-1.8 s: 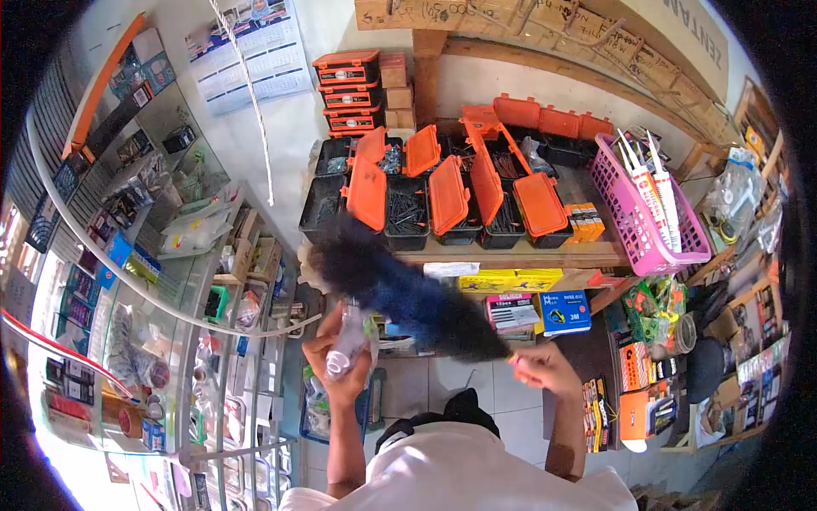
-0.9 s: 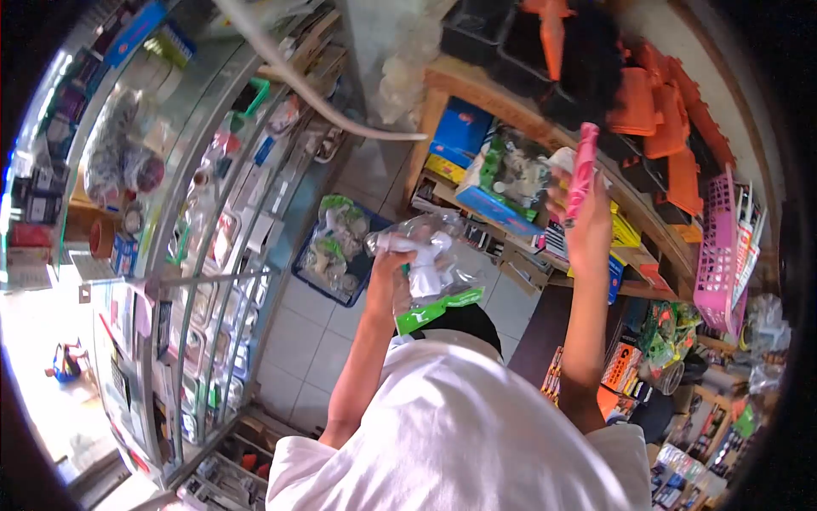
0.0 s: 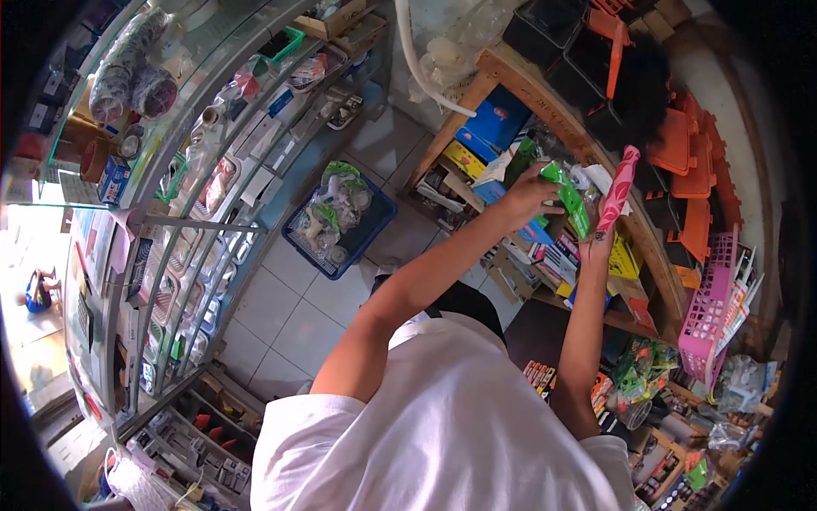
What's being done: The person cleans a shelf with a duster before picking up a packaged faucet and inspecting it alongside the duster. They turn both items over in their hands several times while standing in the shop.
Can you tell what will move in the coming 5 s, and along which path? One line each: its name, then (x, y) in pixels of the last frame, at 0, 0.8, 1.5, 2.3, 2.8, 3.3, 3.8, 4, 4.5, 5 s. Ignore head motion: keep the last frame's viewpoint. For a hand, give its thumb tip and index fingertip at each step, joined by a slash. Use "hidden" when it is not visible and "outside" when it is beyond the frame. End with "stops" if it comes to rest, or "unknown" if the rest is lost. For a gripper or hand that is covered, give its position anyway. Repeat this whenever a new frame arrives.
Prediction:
black feather duster with pink handle: (636, 121) (636, 121) (636, 121) (636, 121) (636, 121) (636, 121) (636, 121) (636, 121) (636, 121) (656, 109)
white faucet in clear bag with green header: (564, 194) (548, 167) (532, 177) (543, 179) stops
white faucet in clear bag with green header: (342, 189) (342, 189) (342, 189) (342, 189) (345, 194) (344, 195) (373, 202) (438, 230) (461, 238) (449, 223)
left hand: (557, 185)/(557, 167) (561, 169)/(557, 154) (482, 212)/(499, 208) (327, 236)/(331, 234) (330, 196)/(312, 190) (336, 200)/(322, 196) (366, 229)/(362, 227) (418, 256)/(410, 245) (431, 249)/(450, 236) (428, 214)/(452, 210)
right hand: (600, 203)/(602, 191) (607, 167)/(605, 162) (580, 159)/(597, 153) (520, 159)/(558, 147) (479, 294)/(496, 275) (484, 288)/(494, 273) (433, 260)/(435, 249) (442, 247)/(434, 242) (470, 267)/(465, 252) (662, 190)/(628, 155)

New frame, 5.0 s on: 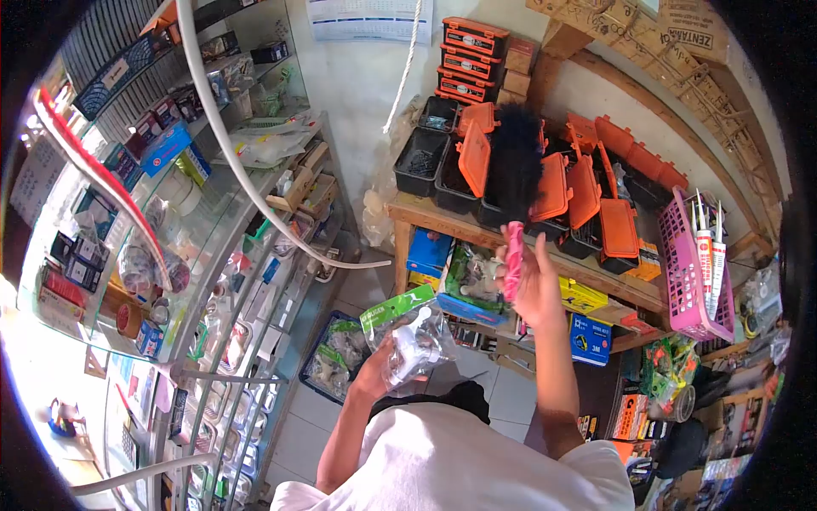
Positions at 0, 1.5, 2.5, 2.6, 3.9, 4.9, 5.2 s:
black feather duster with pink handle: (516, 179) (425, 368) (440, 348) (456, 330) (416, 358) (414, 371) (402, 380)
white faucet in clear bag with green header: (408, 339) (368, 285) (378, 320) (385, 323) (406, 312) (363, 301) (366, 305)
left hand: (388, 337)/(409, 328) (351, 304)/(372, 289) (358, 311)/(388, 308) (360, 313)/(390, 311) (355, 329)/(395, 321) (325, 328)/(357, 305) (325, 327)/(357, 302)
right hand: (542, 239)/(505, 231) (475, 399)/(480, 407) (491, 384)/(501, 395) (491, 384)/(502, 395) (467, 389)/(479, 402) (464, 395)/(463, 407) (463, 395)/(463, 406)

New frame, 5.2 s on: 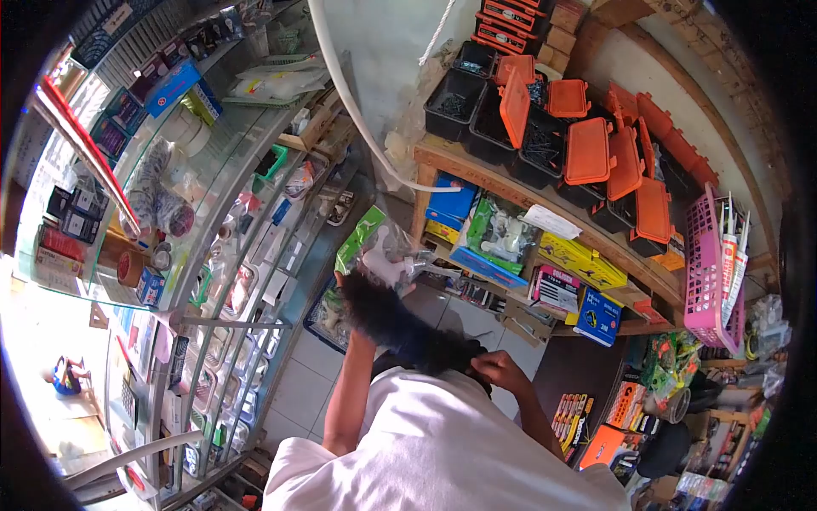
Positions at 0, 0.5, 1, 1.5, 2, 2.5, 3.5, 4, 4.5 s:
black feather duster with pink handle: (411, 336) (432, 305) (437, 283) (424, 303) (445, 268) (423, 260) (398, 309) (440, 313) (437, 322)
white faucet in clear bag with green header: (380, 253) (373, 262) (379, 278) (374, 266) (400, 291) (407, 320) (409, 272) (377, 264) (398, 269)
left hand: (336, 274)/(371, 248) (342, 273)/(374, 251) (356, 276)/(375, 259) (347, 278)/(383, 262) (359, 286)/(399, 275) (375, 310)/(408, 303) (363, 293)/(390, 283) (349, 275)/(386, 258) (363, 273)/(398, 262)
right hand: (474, 359)/(472, 371) (473, 350)/(474, 367) (472, 344)/(470, 363) (469, 348)/(472, 367) (465, 330)/(466, 328) (443, 332)/(448, 332) (450, 359)/(450, 350) (480, 364)/(480, 367) (493, 358)/(487, 353)

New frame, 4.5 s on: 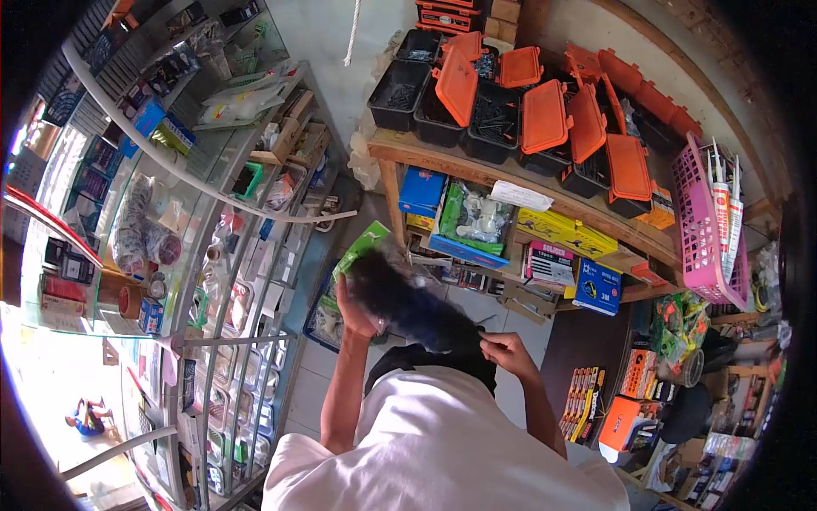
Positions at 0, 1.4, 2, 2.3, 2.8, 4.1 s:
black feather duster with pink handle: (421, 313) (414, 300) (407, 320) (411, 303) (406, 324) (425, 291)
white faucet in clear bag with green header: (373, 266) (400, 267) (389, 270) (366, 273) (374, 262) (365, 284)
left hand: (339, 274)/(371, 259) (368, 297)/(376, 293) (326, 291)/(362, 275) (317, 292)/(347, 266) (317, 284)/(357, 259) (335, 273)/(368, 260)
right hand: (482, 343)/(476, 339) (472, 336)/(475, 343) (459, 345)/(461, 349) (459, 342)/(466, 351) (463, 346)/(470, 358) (476, 336)/(483, 347)

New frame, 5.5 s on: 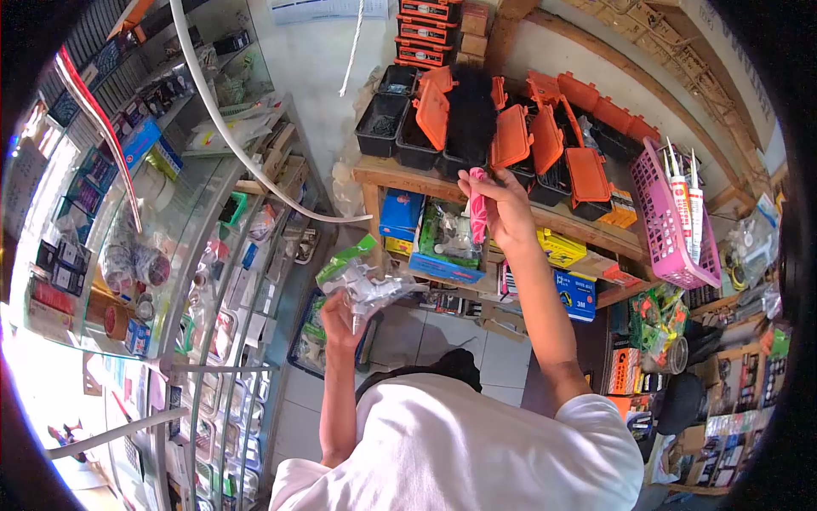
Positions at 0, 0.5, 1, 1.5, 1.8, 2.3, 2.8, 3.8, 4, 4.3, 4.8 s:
white faucet in clear bag with green header: (364, 281) (398, 279) (444, 291) (460, 234) (448, 231) stops
white faucet in clear bag with green header: hidden hidden (316, 342) (316, 342) (316, 342) (316, 342) (316, 342) (316, 342) (316, 342) (316, 342) (321, 326)
left hand: (340, 289)/(360, 272) (375, 281)/(390, 273) (428, 283)/(431, 276) (435, 247)/(438, 234) (428, 246)/(435, 239) (413, 268)/(423, 260) (393, 296)/(403, 287) (345, 370)/(352, 368) (344, 364)/(343, 364) (349, 335)/(333, 320) (342, 329)/(329, 313)
right hand: (475, 178)/(480, 165) (494, 202)/(484, 199) (491, 284)/(462, 283) (504, 236)/(506, 228) (493, 198)/(497, 190) (484, 198)/(489, 192) (476, 196)/(481, 191) (440, 296)/(450, 273) (414, 340)/(414, 326) (406, 365)/(404, 358) (419, 351)/(417, 344)

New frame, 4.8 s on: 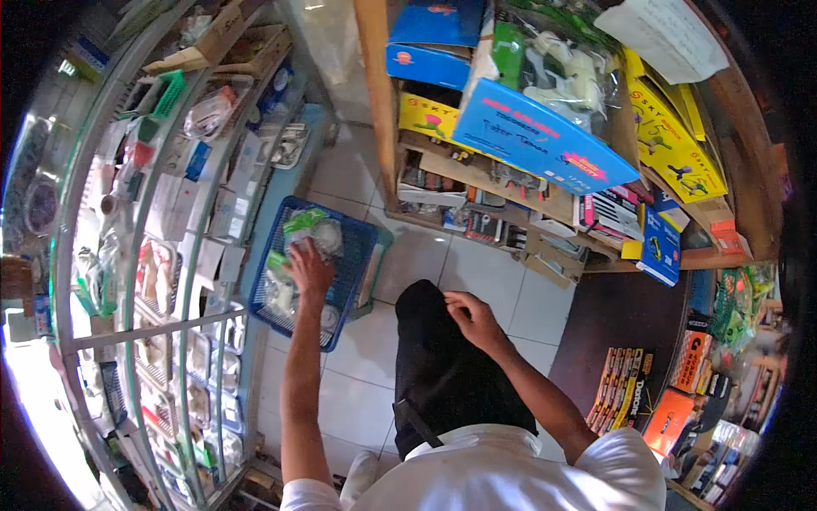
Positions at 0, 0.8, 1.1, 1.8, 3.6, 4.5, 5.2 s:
black feather duster with pink handle: hidden hidden hidden hidden (519, 402) (668, 295) (692, 241)
white faucet in clear bag with green header: (296, 255) (283, 247) (281, 256) (421, 255) (518, 172) (593, 416) (598, 404)
left hand: (327, 262)/(306, 237) (288, 258)/(271, 255) (258, 296)/(266, 285) (334, 287)/(428, 239) (390, 292)/(506, 172) (603, 478)/(619, 388) (567, 446)/(573, 420)
right hand: (450, 309)/(448, 295) (451, 317)/(446, 304) (410, 305)/(405, 290) (685, 143)/(605, 116) (605, 460)/(592, 450) (636, 429)/(633, 413) (669, 377)/(669, 367)

